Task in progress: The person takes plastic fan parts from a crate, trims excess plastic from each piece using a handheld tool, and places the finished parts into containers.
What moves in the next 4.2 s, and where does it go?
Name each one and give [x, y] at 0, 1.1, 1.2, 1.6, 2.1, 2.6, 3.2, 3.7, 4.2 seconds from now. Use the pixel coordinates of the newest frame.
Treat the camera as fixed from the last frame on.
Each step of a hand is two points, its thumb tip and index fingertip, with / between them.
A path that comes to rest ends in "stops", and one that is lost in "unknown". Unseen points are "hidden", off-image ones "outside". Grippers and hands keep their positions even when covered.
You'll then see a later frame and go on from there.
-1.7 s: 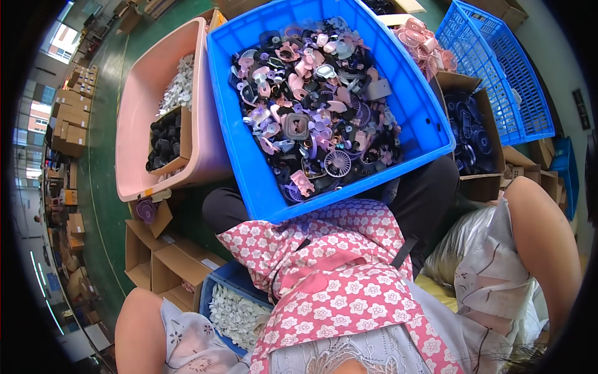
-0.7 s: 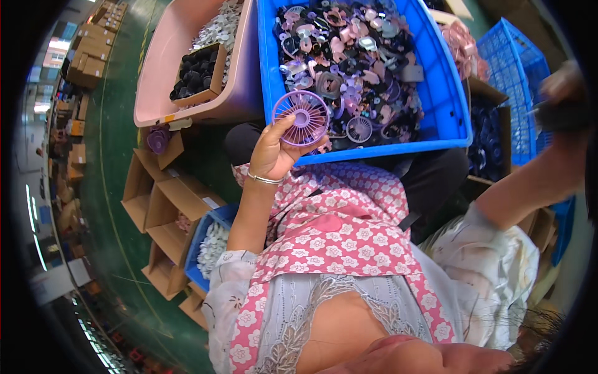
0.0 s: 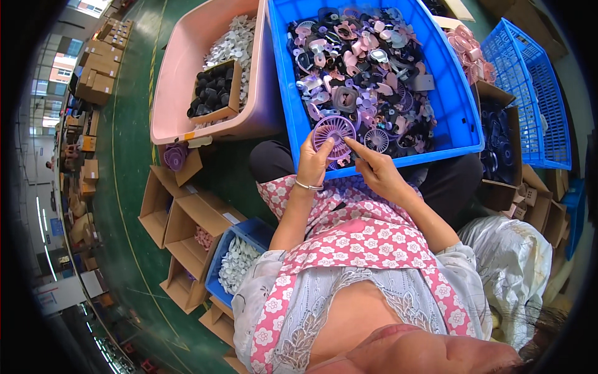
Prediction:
purple round fan grille: [334, 137] [335, 142] [333, 145] [330, 138] [337, 140] [357, 181] [366, 175] [374, 165] [377, 164]
dark-handled trimming tool: [356, 156] [365, 160] [367, 167] [362, 160] [360, 139] hidden hidden hidden hidden
left hand: [331, 139]/[331, 127] [332, 141]/[335, 132] [332, 143]/[335, 136] [331, 139]/[331, 131] [328, 139]/[331, 133] [354, 185]/[349, 168] [365, 181]/[362, 165] [372, 172]/[367, 159] [375, 169]/[374, 157]
right hand: [358, 164]/[348, 140] [353, 153]/[339, 141] [354, 154]/[340, 143] [353, 151]/[338, 138] [350, 138]/[350, 138] [381, 193]/[370, 172] [388, 202]/[373, 180] [395, 188]/[380, 166] [399, 170]/[379, 161]

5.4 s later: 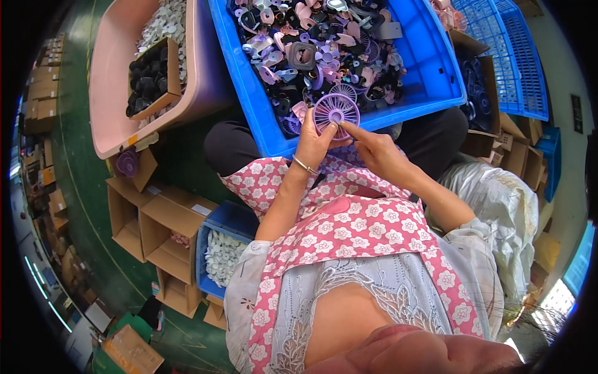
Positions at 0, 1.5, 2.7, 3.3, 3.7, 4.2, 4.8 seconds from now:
purple round fan grille: [335, 117] [339, 135] [333, 132] [329, 123] [333, 132] stops
dark-handled trimming tool: [355, 137] [360, 121] [363, 103] hidden hidden hidden hidden
left hand: [336, 124]/[330, 106] [339, 136]/[333, 123] [329, 130]/[328, 119] [330, 129]/[322, 111] [333, 135]/[328, 121] stops
right hand: [361, 143]/[350, 120] [345, 131]/[347, 120] [354, 112]/[347, 93] [366, 153]/[353, 129] [366, 156]/[352, 134] [365, 156]/[351, 135] unknown

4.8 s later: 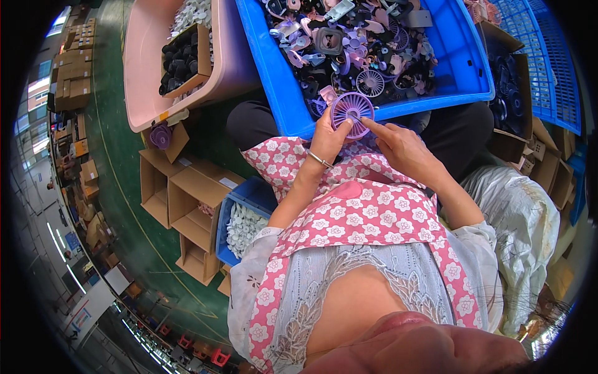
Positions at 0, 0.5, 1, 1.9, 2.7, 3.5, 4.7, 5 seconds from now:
purple round fan grille: [352, 115] [360, 111] [361, 111] [342, 94] [346, 102] [364, 108] [377, 68] [412, 81]
dark-handled trimming tool: hidden hidden hidden [390, 130] [359, 121] hidden [398, 108] [412, 104]
left hand: [350, 119]/[348, 104] [361, 115]/[359, 99] [372, 120]/[373, 105] [349, 104]/[344, 85] [346, 110]/[344, 95] [365, 120]/[365, 103] [346, 82]/[357, 56] [387, 95]/[371, 53]

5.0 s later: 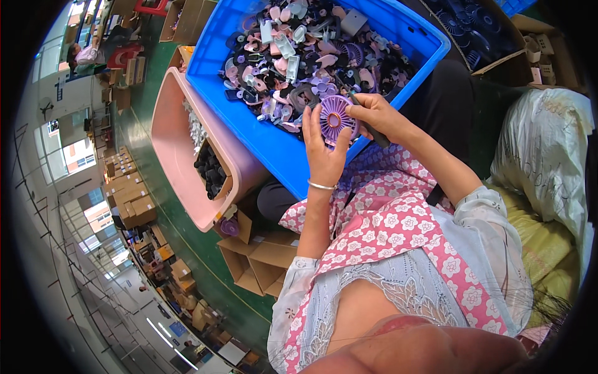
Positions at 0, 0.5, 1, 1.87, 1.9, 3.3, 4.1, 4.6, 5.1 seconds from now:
purple round fan grille: [335, 120] [335, 156] [336, 129] [258, 204] [252, 212] [227, 229] stops
dark-handled trimming tool: [369, 123] [363, 150] [370, 136] [360, 135] [358, 133] [364, 129] [301, 165] [271, 245] [302, 233]
left hand: [347, 130]/[314, 107] [331, 147]/[327, 131] [277, 140]/[280, 139] [264, 192]/[265, 179] [256, 202]/[257, 190] [261, 221]/[262, 220] [279, 104]/[280, 102] [260, 99]/[260, 100] [287, 77]/[286, 71]
right hand: [347, 108]/[348, 117] [342, 143]/[347, 151] [349, 118]/[351, 127] [335, 128]/[328, 124] [334, 128]/[327, 122] [353, 122]/[353, 119] [290, 178]/[285, 168] [271, 267]/[260, 247] [281, 246]/[294, 247]

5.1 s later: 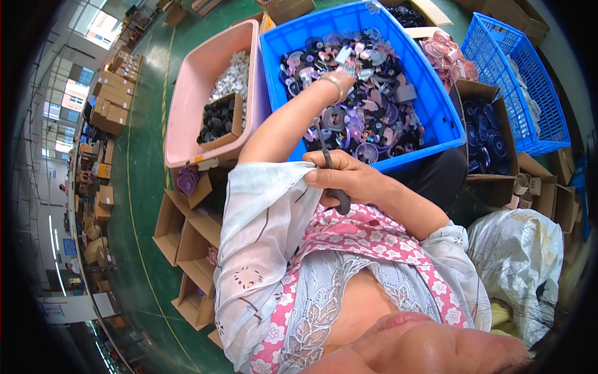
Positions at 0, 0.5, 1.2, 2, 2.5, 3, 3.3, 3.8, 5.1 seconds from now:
dark-handled trimming tool: [332, 176] [379, 215] [438, 171] [432, 196] [429, 213] [383, 216] [363, 170] hidden hidden
left hand: [344, 91]/[345, 87] [412, 109]/[417, 107] [430, 133]/[435, 130] [419, 131]/[426, 127] [420, 130]/[425, 124] [414, 128]/[420, 122] [355, 124]/[355, 117] [351, 168]/[349, 161] [327, 152]/[326, 147]
right hand: [307, 177]/[312, 187] [354, 243]/[282, 225] [322, 252]/[269, 241] [322, 268]/[262, 262] [414, 256]/[352, 264] [389, 245]/[323, 242] [346, 162]/[312, 158] [396, 117]/[401, 112] [375, 161]/[369, 156]

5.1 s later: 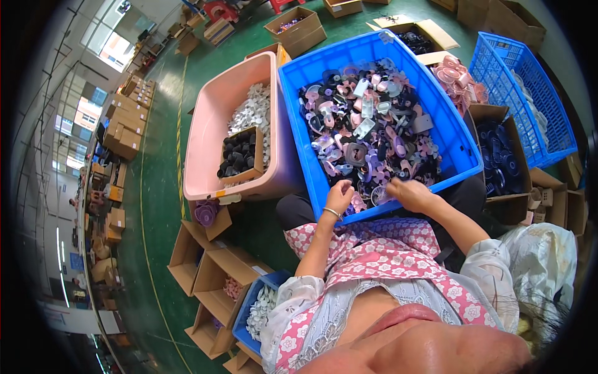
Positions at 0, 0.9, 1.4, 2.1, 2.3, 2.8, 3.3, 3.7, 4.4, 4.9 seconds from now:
dark-handled trimming tool: hidden [396, 183] [384, 187] [387, 200] [388, 204] [386, 205] [385, 206] [383, 206] hidden hidden
lilac round fan grille: [381, 194] [369, 187] [367, 196] [371, 204] [370, 182] [374, 198] [375, 205] [367, 183] [366, 197] [365, 200]
left hand: [352, 187]/[351, 182] [364, 184]/[365, 177] [368, 196]/[367, 189] [370, 204]/[366, 191] [368, 182]/[364, 178] [368, 200]/[367, 193] [370, 210]/[368, 200] [363, 182]/[359, 179] [364, 199]/[364, 190] [365, 205]/[364, 191]
right hand: [400, 196]/[394, 191] [379, 178]/[378, 170] [373, 196]/[376, 190] [373, 206]/[381, 200] [377, 181]/[378, 184] [373, 199]/[375, 192] [375, 209]/[382, 201] [374, 182]/[376, 184] [369, 198]/[376, 187] [372, 201]/[378, 191]

